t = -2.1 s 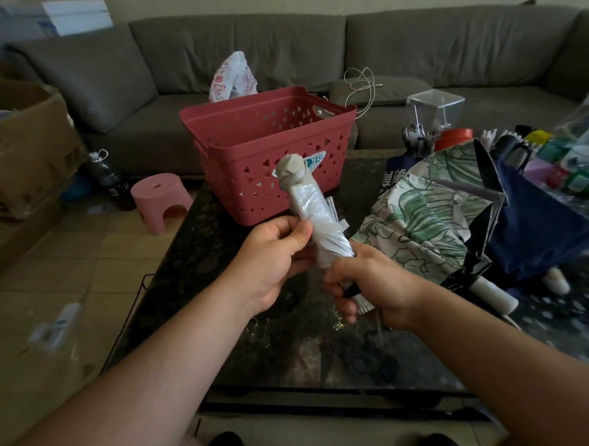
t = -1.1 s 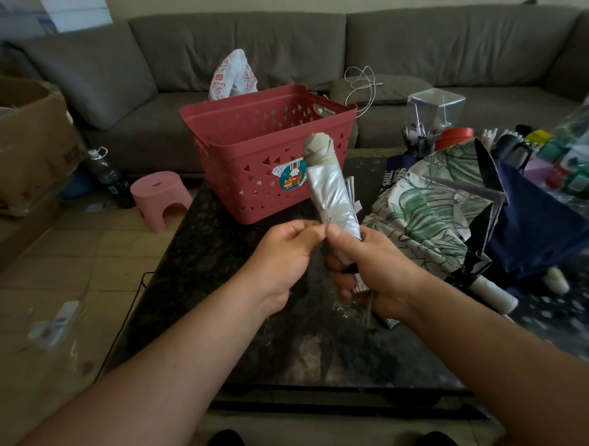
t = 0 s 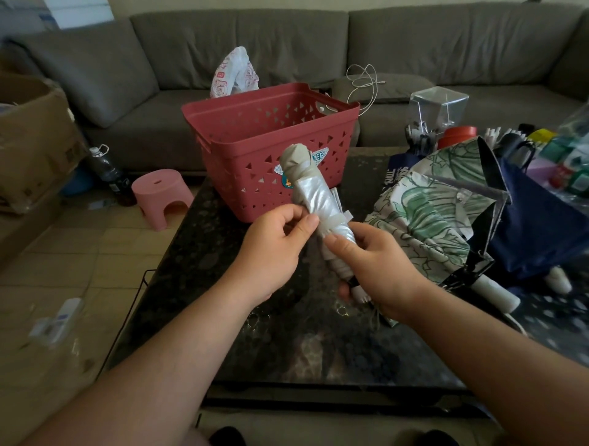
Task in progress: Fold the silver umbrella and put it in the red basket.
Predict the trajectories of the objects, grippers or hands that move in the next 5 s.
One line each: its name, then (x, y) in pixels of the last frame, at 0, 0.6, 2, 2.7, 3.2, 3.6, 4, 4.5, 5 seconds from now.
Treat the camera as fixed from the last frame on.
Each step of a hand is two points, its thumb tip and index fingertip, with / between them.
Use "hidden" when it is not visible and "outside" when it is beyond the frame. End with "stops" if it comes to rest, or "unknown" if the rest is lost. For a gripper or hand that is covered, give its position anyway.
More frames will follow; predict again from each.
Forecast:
silver folding umbrella: (329, 221) (333, 222) (318, 208) (315, 207) (314, 209) (315, 208) (315, 206) (317, 215) (307, 213)
left hand: (314, 214)/(320, 223) (320, 207)/(317, 203) (299, 194)/(306, 204) (290, 190)/(300, 203) (294, 196)/(304, 204) (288, 193)/(304, 204) (298, 199)/(306, 206) (292, 195)/(294, 200) (300, 191)/(310, 196)
right hand: (326, 234)/(327, 245) (335, 247)/(331, 259) (328, 233)/(322, 228) (325, 236)/(318, 228) (327, 225)/(319, 233) (319, 237)/(324, 226) (329, 226)/(325, 227) (320, 242)/(319, 242) (327, 229)/(310, 247)

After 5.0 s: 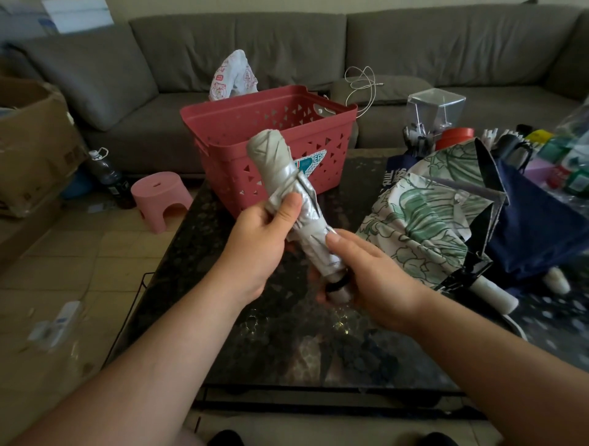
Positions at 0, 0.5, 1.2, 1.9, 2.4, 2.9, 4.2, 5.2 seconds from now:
silver folding umbrella: (304, 215) (312, 219) (314, 215) (309, 218) (315, 219) stops
left hand: (297, 194)/(307, 198) (281, 196)/(277, 191) (298, 196)/(301, 201) (289, 202)/(297, 205) (285, 202)/(286, 200) (295, 199)/(306, 197) (293, 211)/(305, 206) (288, 193)/(297, 201)
right hand: (323, 232)/(307, 249) (326, 231)/(314, 238) (327, 231)/(325, 228) (321, 237)/(315, 243) (332, 233)/(324, 251) (320, 238)/(305, 239) (312, 253)/(312, 237) (319, 239)/(305, 246)

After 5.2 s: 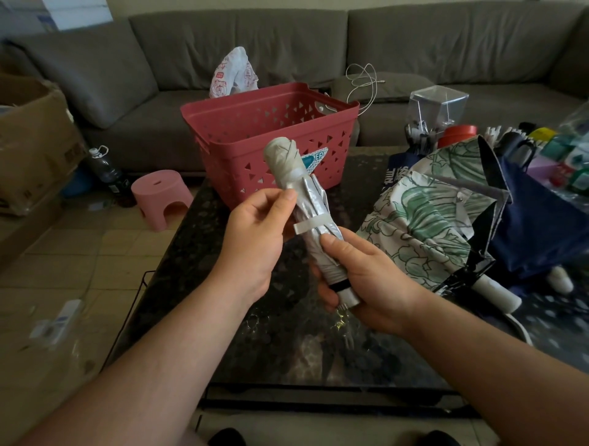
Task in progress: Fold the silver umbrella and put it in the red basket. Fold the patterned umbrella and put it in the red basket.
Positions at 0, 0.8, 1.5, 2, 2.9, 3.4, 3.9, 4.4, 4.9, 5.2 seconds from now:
silver folding umbrella: (314, 221) (319, 221) (274, 169) (260, 103) hidden hidden hidden hidden hidden hidden
green leaf-patterned umbrella: (437, 217) (437, 217) (437, 217) (437, 217) (437, 217) (434, 225) (425, 231) (370, 243) (327, 253) (330, 257)
left hand: (290, 192)/(299, 199) (301, 201)/(296, 201) (216, 122)/(209, 118) (230, 119)/(220, 103) (296, 82)/(304, 73) (432, 281)/(441, 235) (396, 277)/(437, 262) (367, 201)/(376, 177) (327, 220)/(330, 205) (345, 223)/(352, 213)
right hand: (321, 238)/(307, 244) (316, 249)/(319, 258) (333, 209)/(332, 189) (308, 100)/(304, 96) (357, 101)/(348, 103) (468, 235)/(479, 245) (433, 281)/(465, 266) (407, 264)/(413, 233) (371, 282)/(370, 240) (371, 283)/(371, 244)

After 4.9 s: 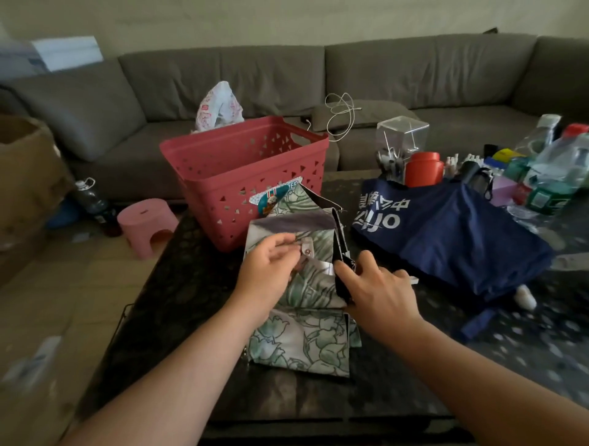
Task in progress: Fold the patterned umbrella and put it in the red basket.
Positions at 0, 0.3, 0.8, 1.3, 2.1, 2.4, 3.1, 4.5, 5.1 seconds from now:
green leaf-patterned umbrella: (300, 280) (303, 284) (304, 290) (307, 292) (305, 287) (305, 281) (303, 280) (311, 218) (296, 237)
left hand: (297, 249)/(299, 235) (313, 252)/(319, 243) (309, 263)/(317, 237) (316, 237)/(308, 246) (308, 263)/(301, 255) (316, 291)/(318, 276) (317, 314)/(322, 276) (265, 215)/(319, 228) (261, 222)/(298, 219)
right hand: (345, 307)/(341, 266) (344, 309)/(342, 269) (329, 292)/(347, 248) (349, 304)/(340, 242) (356, 229)/(357, 234) (365, 211)/(358, 186) (329, 265)/(348, 250) (342, 255)/(351, 235) (329, 281)/(327, 254)

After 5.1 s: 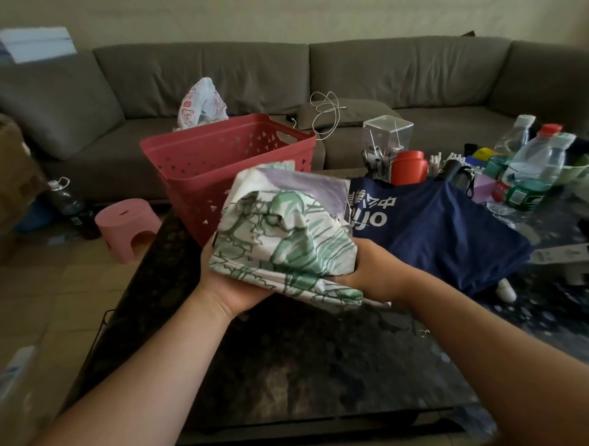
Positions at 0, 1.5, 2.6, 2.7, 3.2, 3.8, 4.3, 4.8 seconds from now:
green leaf-patterned umbrella: (285, 237) (306, 248) (308, 252) (308, 253) (314, 263) (311, 262) stops
left hand: (249, 222)/(286, 218) (286, 274)/(274, 244) (283, 281)/(269, 250) (284, 286)/(268, 262) (283, 268)/(264, 264) (268, 265)/(271, 258) stops
right hand: (320, 281)/(317, 254) (358, 227)/(355, 225) (327, 283)/(348, 273) (330, 275)/(354, 277) (372, 255)/(370, 266) (352, 282)/(340, 262) (345, 258)/(343, 256) (336, 260)/(339, 259)

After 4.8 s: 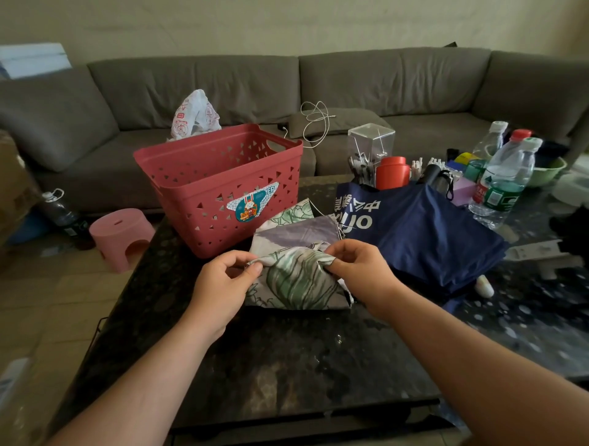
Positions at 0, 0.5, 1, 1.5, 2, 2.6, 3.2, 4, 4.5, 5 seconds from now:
green leaf-patterned umbrella: (296, 261) (298, 264) (301, 267) (299, 272) stops
left hand: (258, 263)/(260, 259) (262, 262)/(261, 255) (263, 266)/(263, 260) (257, 281)/(256, 274) (255, 302)/(256, 289) (257, 305)/(257, 304) (257, 295)/(261, 290) (244, 327)/(257, 315) (261, 323)/(263, 297) (254, 321)/(258, 303)
right hand: (321, 260)/(324, 260) (339, 263)/(330, 252) (345, 248)/(334, 251) (335, 292)/(340, 283) (330, 288)/(334, 262) (334, 315)/(334, 302) (331, 305)/(354, 315) (331, 346)/(318, 311) (340, 329)/(340, 303) (340, 310)/(340, 299)

